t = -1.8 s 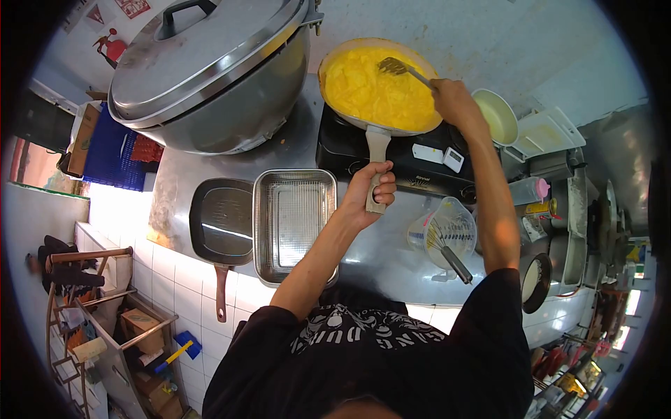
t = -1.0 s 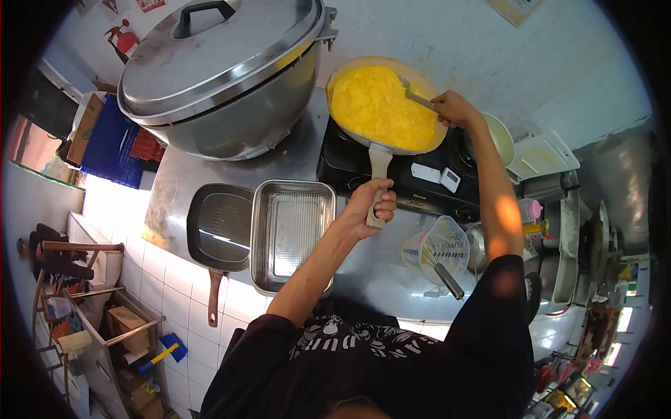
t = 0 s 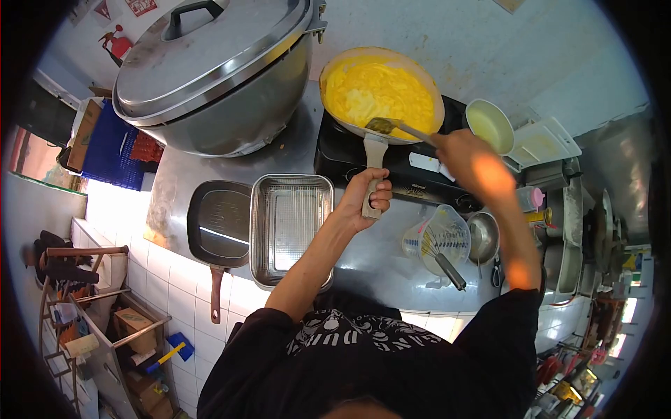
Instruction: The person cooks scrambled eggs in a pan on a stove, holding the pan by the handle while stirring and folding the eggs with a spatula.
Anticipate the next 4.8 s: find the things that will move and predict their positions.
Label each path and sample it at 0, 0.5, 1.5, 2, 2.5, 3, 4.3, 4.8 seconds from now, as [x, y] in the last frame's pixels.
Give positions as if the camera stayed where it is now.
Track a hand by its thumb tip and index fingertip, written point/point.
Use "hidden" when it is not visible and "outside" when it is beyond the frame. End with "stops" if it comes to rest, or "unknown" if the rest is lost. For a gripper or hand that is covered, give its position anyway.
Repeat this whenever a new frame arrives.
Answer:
grey slotted spatula: [407, 129] [389, 89] [371, 58] [404, 94] [444, 126] [416, 87] [428, 86] [410, 115]
right hand: [448, 154]/[441, 139] [408, 108]/[410, 108] [409, 58]/[401, 52] [451, 88]/[434, 84] [482, 139]/[474, 130] [441, 108]/[435, 97] [466, 113]/[460, 100] [429, 140]/[431, 141]

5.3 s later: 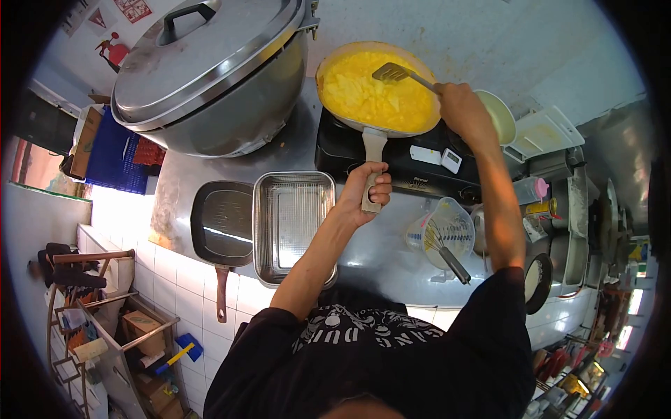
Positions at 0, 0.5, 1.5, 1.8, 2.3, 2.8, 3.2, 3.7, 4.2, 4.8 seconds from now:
grey slotted spatula: [414, 76] [359, 101] [400, 84] [409, 81] [427, 81] [407, 63] [380, 73] [437, 99] [430, 99] [408, 37]
right hand: [446, 98]/[441, 91] [374, 137]/[374, 131] [423, 77]/[425, 73] [426, 88]/[427, 85] [465, 103]/[460, 91] [434, 71]/[430, 68] [419, 83]/[409, 74] [487, 110]/[475, 99] [464, 117]/[454, 106] [442, 47]/[435, 40]

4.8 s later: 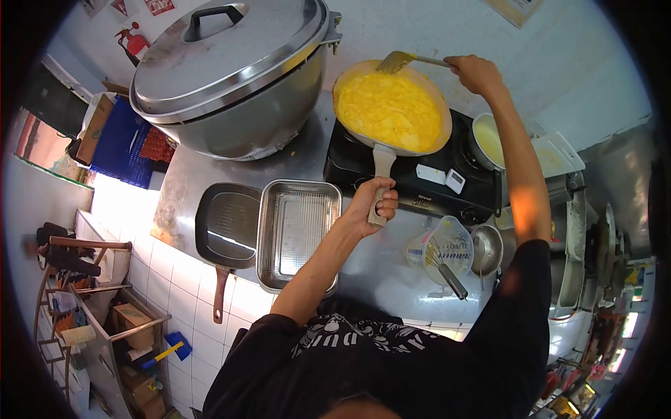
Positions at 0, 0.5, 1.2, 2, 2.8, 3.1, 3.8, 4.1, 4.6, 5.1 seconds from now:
beige frying pan with scrambled eggs: [391, 111] [388, 110] [365, 133] [351, 146] [345, 143] [347, 146] [362, 134] [373, 123] [381, 118] [383, 117]
grey slotted spatula: [424, 60] [377, 86] [447, 120] [428, 125] [431, 138] [427, 119] [454, 128] [448, 123] [424, 95] [464, 111]
right hand: [455, 71]/[449, 64] [419, 88]/[412, 81] [496, 136]/[486, 119] [457, 154]/[454, 137] [459, 157]/[462, 143] [455, 140]/[457, 128] [493, 145]/[490, 129] [480, 137]/[476, 125] [457, 113]/[453, 100] [495, 116]/[492, 111]

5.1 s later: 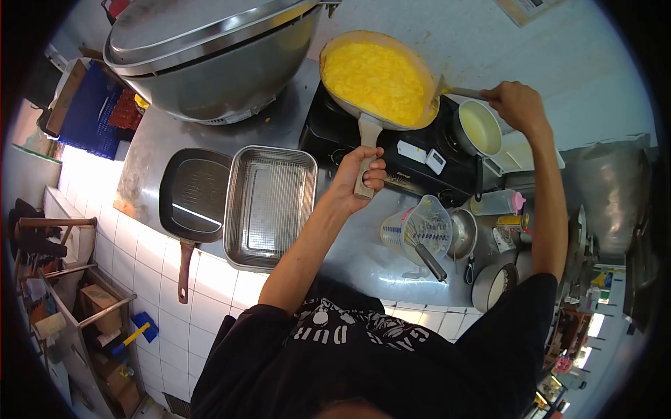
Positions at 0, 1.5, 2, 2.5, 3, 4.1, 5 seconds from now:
beige frying pan with scrambled eggs: [377, 84] [395, 87] [404, 93] stops
grey slotted spatula: [460, 91] [402, 57] [398, 77] [472, 136] [427, 85] [437, 76] [440, 78]
right hand: [492, 101]/[488, 95] [426, 70]/[426, 72] [439, 93]/[430, 84] [500, 152]/[493, 141] [447, 103]/[441, 99] [462, 95]/[456, 84] [461, 85]/[460, 85]

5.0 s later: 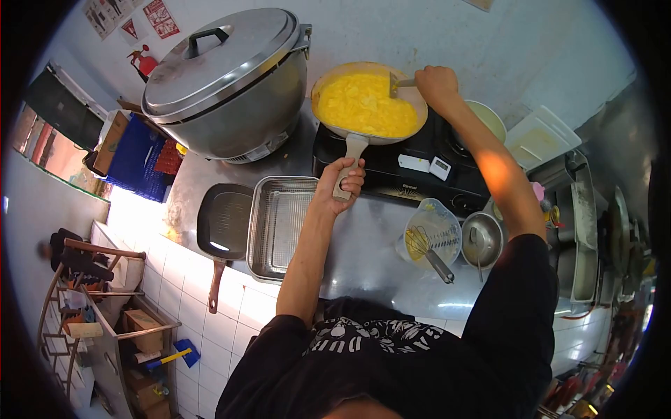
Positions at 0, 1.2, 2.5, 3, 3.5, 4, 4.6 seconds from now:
grey slotted spatula: [405, 83] [382, 108] [389, 92] [372, 126] [374, 88] [335, 116] [382, 74]
right hand: [425, 83]/[426, 83] [404, 124]/[406, 129] [408, 104]/[410, 103] [392, 143]/[392, 142] [392, 97]/[395, 98] [350, 132]/[353, 133] [401, 75]/[401, 74]

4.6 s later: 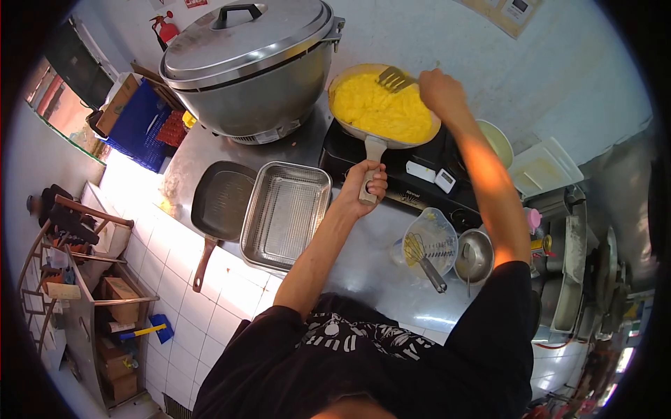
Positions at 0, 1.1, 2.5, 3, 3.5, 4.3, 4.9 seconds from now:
beige frying pan with scrambled eggs: [384, 109] [381, 106] [375, 98] [372, 101] [376, 100] [411, 121] [408, 148]
grey slotted spatula: [410, 80] [414, 110] [382, 90] [430, 118] [384, 99] [404, 130] [404, 130]
left hand: [378, 163]/[380, 167] [377, 163]/[381, 167] [376, 162]/[379, 167] [375, 161]/[379, 166] [376, 162]/[380, 167] [362, 173]/[389, 182] outside
right hand: [428, 84]/[428, 83] [439, 121]/[433, 116] [422, 95]/[412, 87] [476, 125]/[462, 116] [405, 123]/[401, 108] [432, 352]/[420, 339] [343, 293]/[339, 287]

